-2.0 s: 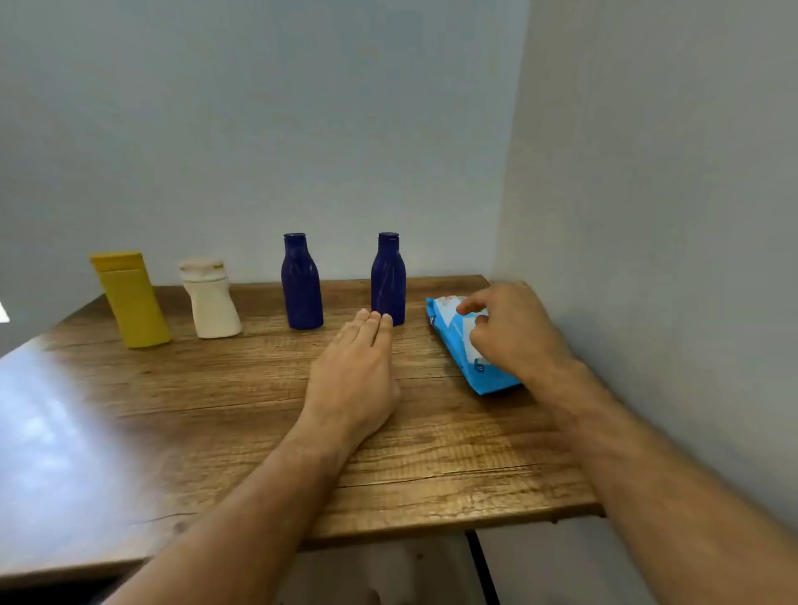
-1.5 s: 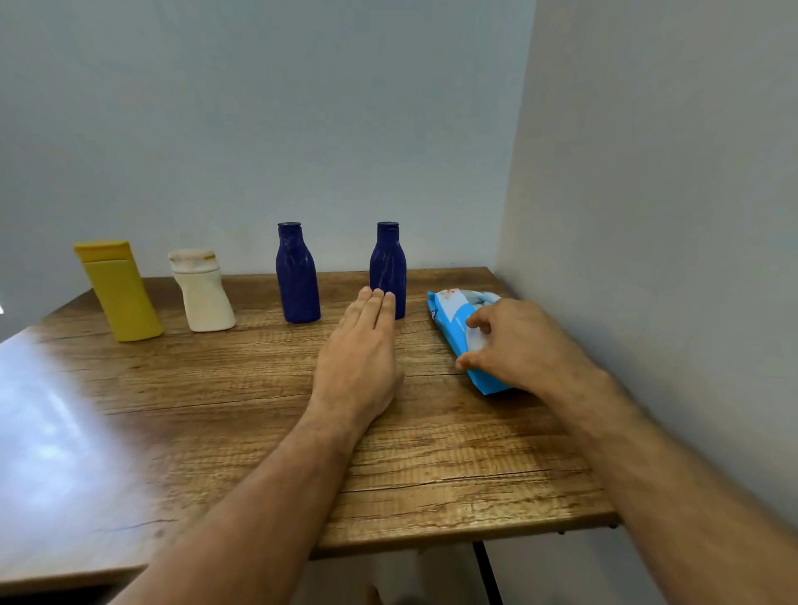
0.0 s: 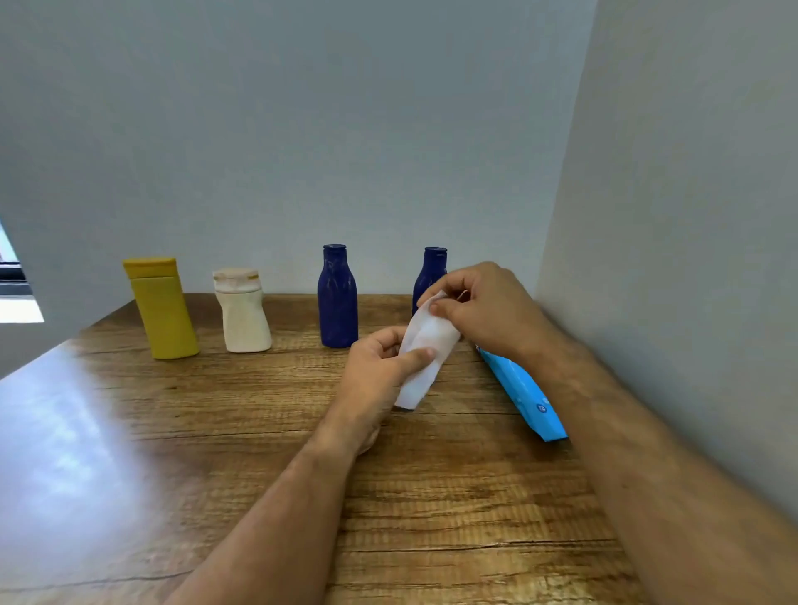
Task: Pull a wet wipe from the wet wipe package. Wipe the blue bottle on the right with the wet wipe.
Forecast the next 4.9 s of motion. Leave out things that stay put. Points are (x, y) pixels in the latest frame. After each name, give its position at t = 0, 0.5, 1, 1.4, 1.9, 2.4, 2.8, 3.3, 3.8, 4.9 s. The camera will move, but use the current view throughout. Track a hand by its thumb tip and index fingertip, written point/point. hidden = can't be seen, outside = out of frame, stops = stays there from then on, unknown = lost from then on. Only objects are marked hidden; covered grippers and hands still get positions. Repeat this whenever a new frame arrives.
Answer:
white wet wipe: (425, 349) (394, 364) (383, 337) (390, 341) (450, 298) (446, 292) (426, 301) (359, 299) (343, 315) (311, 316)
dark blue bottle: (429, 283) (429, 283) (429, 283) (429, 283) (429, 283) (429, 283) (413, 317) (293, 328) (286, 335) (296, 342)
left hand: (436, 350)/(430, 333) (388, 353)/(398, 332) (367, 331)/(378, 304) (377, 327)/(384, 308) (405, 321)/(385, 273) (418, 285)/(416, 275) (400, 307)/(409, 286) (264, 297)/(309, 308) (272, 301)/(310, 315) (284, 306)/(321, 314)
right hand: (432, 303)/(417, 302) (394, 352)/(390, 341) (382, 326)/(394, 288) (391, 333)/(394, 333) (460, 286)/(456, 288) (454, 287)/(448, 284) (434, 293)/(425, 285) (361, 288)/(348, 285) (345, 302)/(350, 288) (308, 325)/(301, 308)

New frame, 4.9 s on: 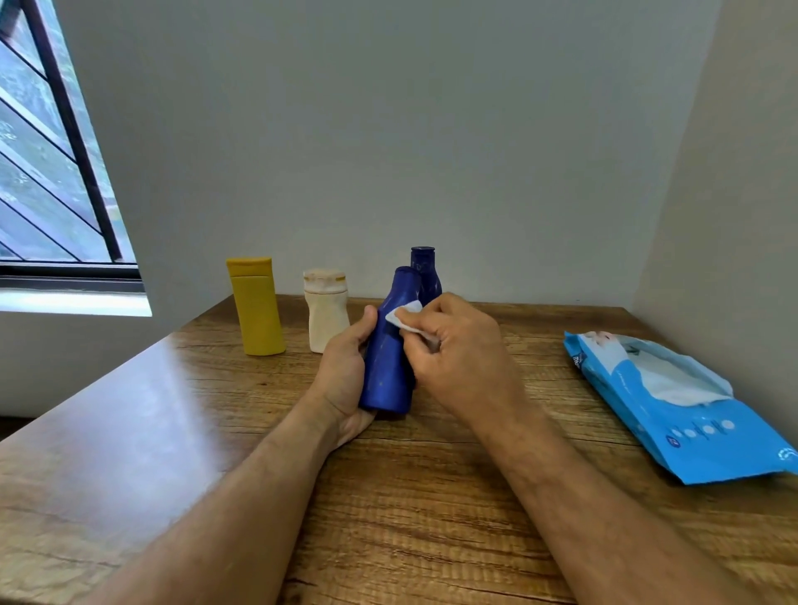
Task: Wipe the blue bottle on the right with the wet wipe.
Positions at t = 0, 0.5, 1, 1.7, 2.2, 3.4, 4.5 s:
white wet wipe: (405, 317) (388, 357) (389, 374) (402, 323) (387, 364) (390, 352) (412, 313)
dark blue bottle: (393, 343) (388, 345) (378, 343) (398, 361) (392, 346) (397, 357) (408, 357)
left hand: (376, 306)/(412, 316) (369, 307)/(407, 319) (354, 305)/(393, 315) (380, 304)/(422, 323) (366, 301)/(404, 312) (381, 310)/(416, 324) (382, 307)/(427, 322)
right hand: (403, 326)/(394, 308) (387, 360)/(371, 348) (387, 374)/(372, 363) (403, 332)/(390, 310) (393, 373)/(370, 352) (398, 363)/(369, 337) (416, 330)/(394, 288)

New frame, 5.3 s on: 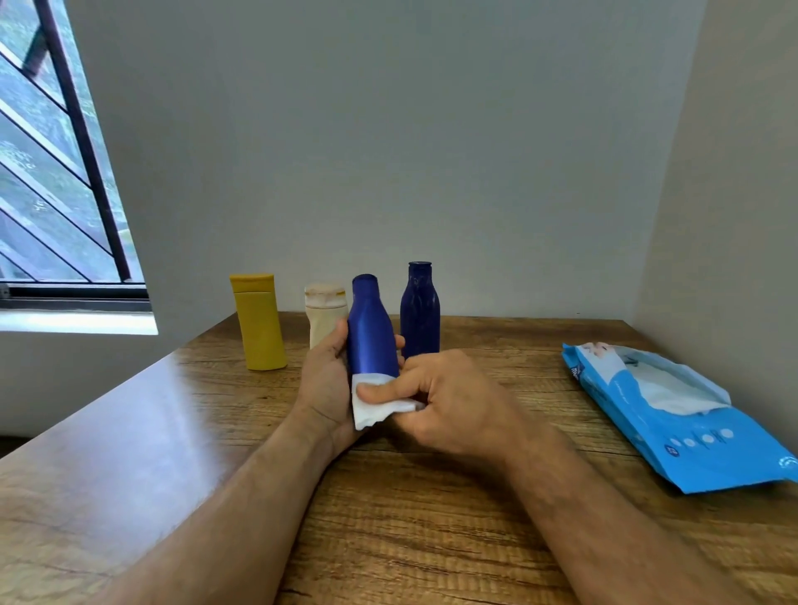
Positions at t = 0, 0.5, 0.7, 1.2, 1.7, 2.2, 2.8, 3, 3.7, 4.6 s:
white wet wipe: (378, 400) (382, 392) (391, 382) (396, 364) (393, 356) (405, 349) (382, 387) (415, 323) (411, 332) (410, 339)
dark blue bottle: (372, 348) (368, 344) (377, 345) (388, 348) (384, 352) (395, 356) (390, 366) (397, 372) stops
left hand: (346, 316)/(387, 328) (341, 313)/(390, 329) (348, 313)/(395, 327) (364, 319)/(398, 331) (366, 313)/(396, 325) (417, 386)/(392, 322) (373, 323)/(420, 341) (389, 325)/(425, 344) (381, 325)/(417, 339) (384, 322)/(418, 340)
right hand: (373, 404)/(353, 385) (375, 394)/(366, 382) (383, 376)/(373, 370) (396, 361)/(380, 348) (396, 358)/(378, 339) (409, 352)/(392, 330) (381, 385)/(358, 368) (415, 333)/(401, 304) (413, 345)/(397, 312) (415, 342)/(396, 313)

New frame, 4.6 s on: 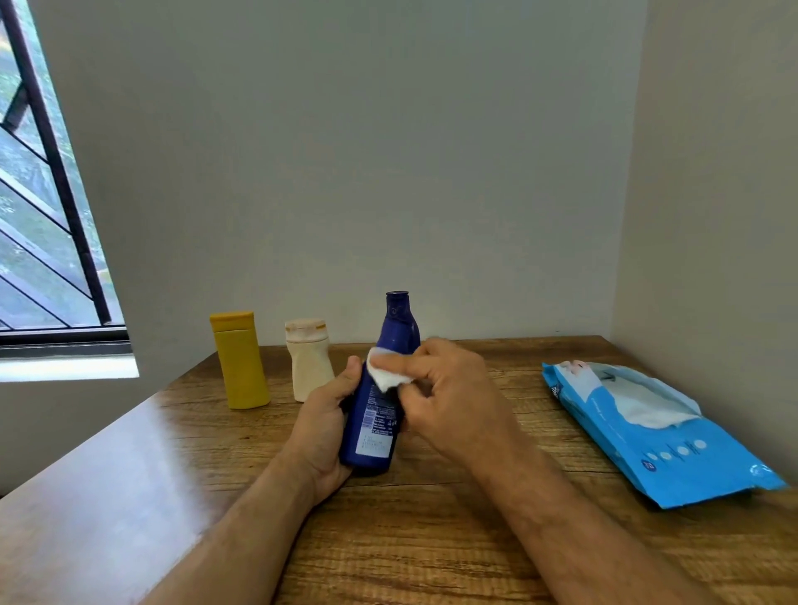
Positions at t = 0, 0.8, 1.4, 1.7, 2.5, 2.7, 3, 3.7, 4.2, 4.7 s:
white wet wipe: (387, 371) (376, 399) (372, 413) (401, 363) (408, 354) (412, 349) (409, 354) (414, 343) (409, 345) (396, 361)
dark blue bottle: (379, 399) (370, 391) (359, 389) (371, 404) (377, 407) (379, 407) (384, 408) (373, 392) stops
left hand: (361, 355)/(396, 370) (345, 351)/(384, 362) (341, 351)/(364, 348) (365, 359)/(388, 360) (405, 409)/(403, 362) (400, 404)/(412, 367) (401, 408)/(404, 358) (368, 374)/(396, 354) (369, 370)/(399, 361) (365, 372)/(387, 355)
right hand: (392, 373)/(372, 345) (378, 401)/(357, 378) (381, 415)/(356, 398) (397, 369)/(378, 348) (408, 362)/(392, 339) (419, 358)/(399, 333) (413, 365)/(392, 330) (418, 357)/(401, 319) (421, 357)/(395, 322) (406, 376)/(377, 339)

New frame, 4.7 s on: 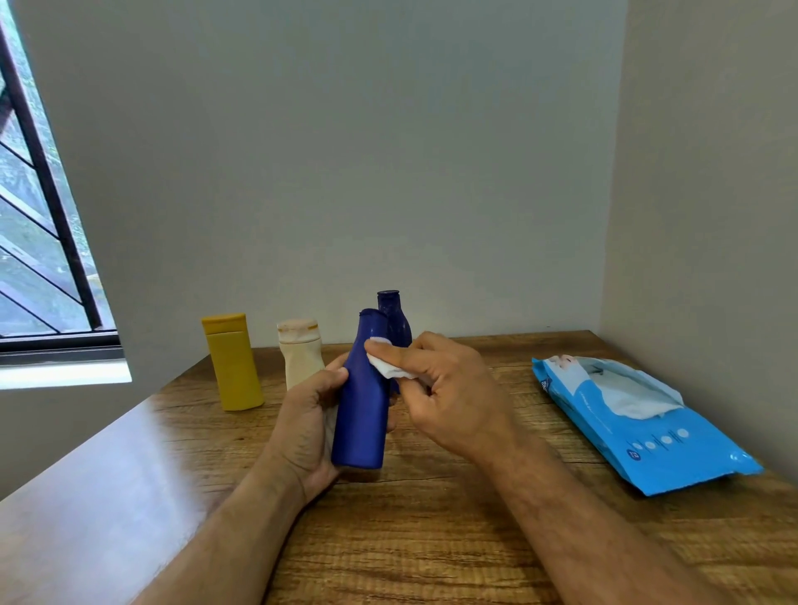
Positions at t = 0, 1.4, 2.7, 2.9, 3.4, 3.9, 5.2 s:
white wet wipe: (387, 359) (373, 391) (411, 325) (415, 325) (407, 346) (409, 355) (398, 355)
dark blue bottle: (363, 392) (351, 393) (374, 388) (372, 371) (371, 375) (368, 378) (372, 393)
left hand: (356, 370)/(378, 353) (354, 354)/(380, 368) (380, 366)/(388, 350) (386, 377)/(376, 337) (386, 393)/(377, 338) (384, 394)/(377, 340) (396, 392)/(364, 334)
right hand: (397, 373)/(368, 337) (381, 392)/(360, 382) (421, 332)/(407, 303) (426, 333)/(412, 302) (409, 354)/(394, 325) (414, 354)/(393, 329) (392, 353)/(382, 340)

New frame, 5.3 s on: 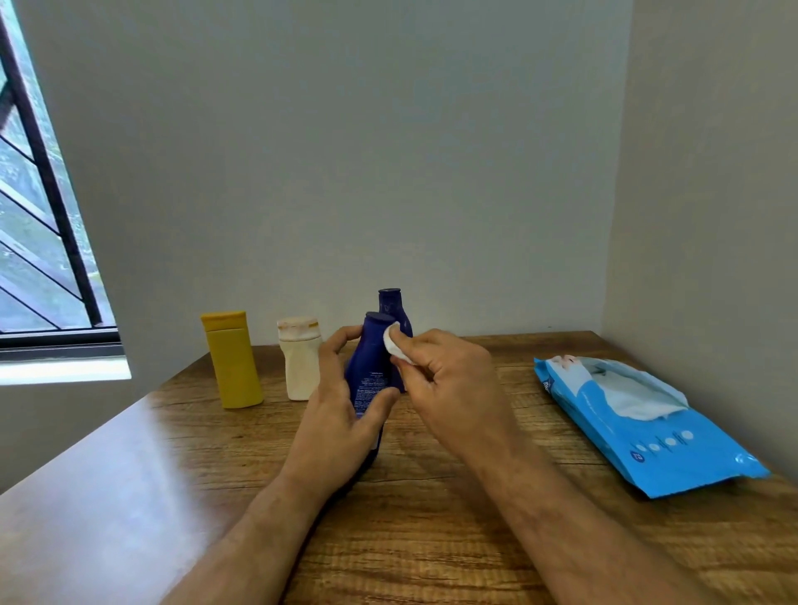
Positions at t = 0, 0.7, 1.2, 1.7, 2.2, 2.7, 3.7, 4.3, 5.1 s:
white wet wipe: (397, 346) (406, 343) (408, 340) (413, 338) (399, 353) (405, 361) (385, 362) (377, 361) (397, 342)
dark blue bottle: (372, 384) (374, 397) (376, 401) (381, 398) (373, 388) (354, 361) (353, 365) (349, 365) (361, 354)
left hand: (397, 387)/(366, 326) (415, 411)/(373, 344) (378, 375)/(400, 359) (373, 373)/(399, 356) (372, 370)/(381, 333) (349, 387)/(369, 353) (367, 381)/(373, 341) stops
right hand: (394, 351)/(384, 324) (403, 345)/(394, 324) (410, 341)/(399, 322) (412, 343)/(400, 320) (400, 356)/(382, 337) (391, 360)/(381, 332) (383, 367)/(365, 340) (386, 370)/(368, 341) (409, 355)/(395, 323)

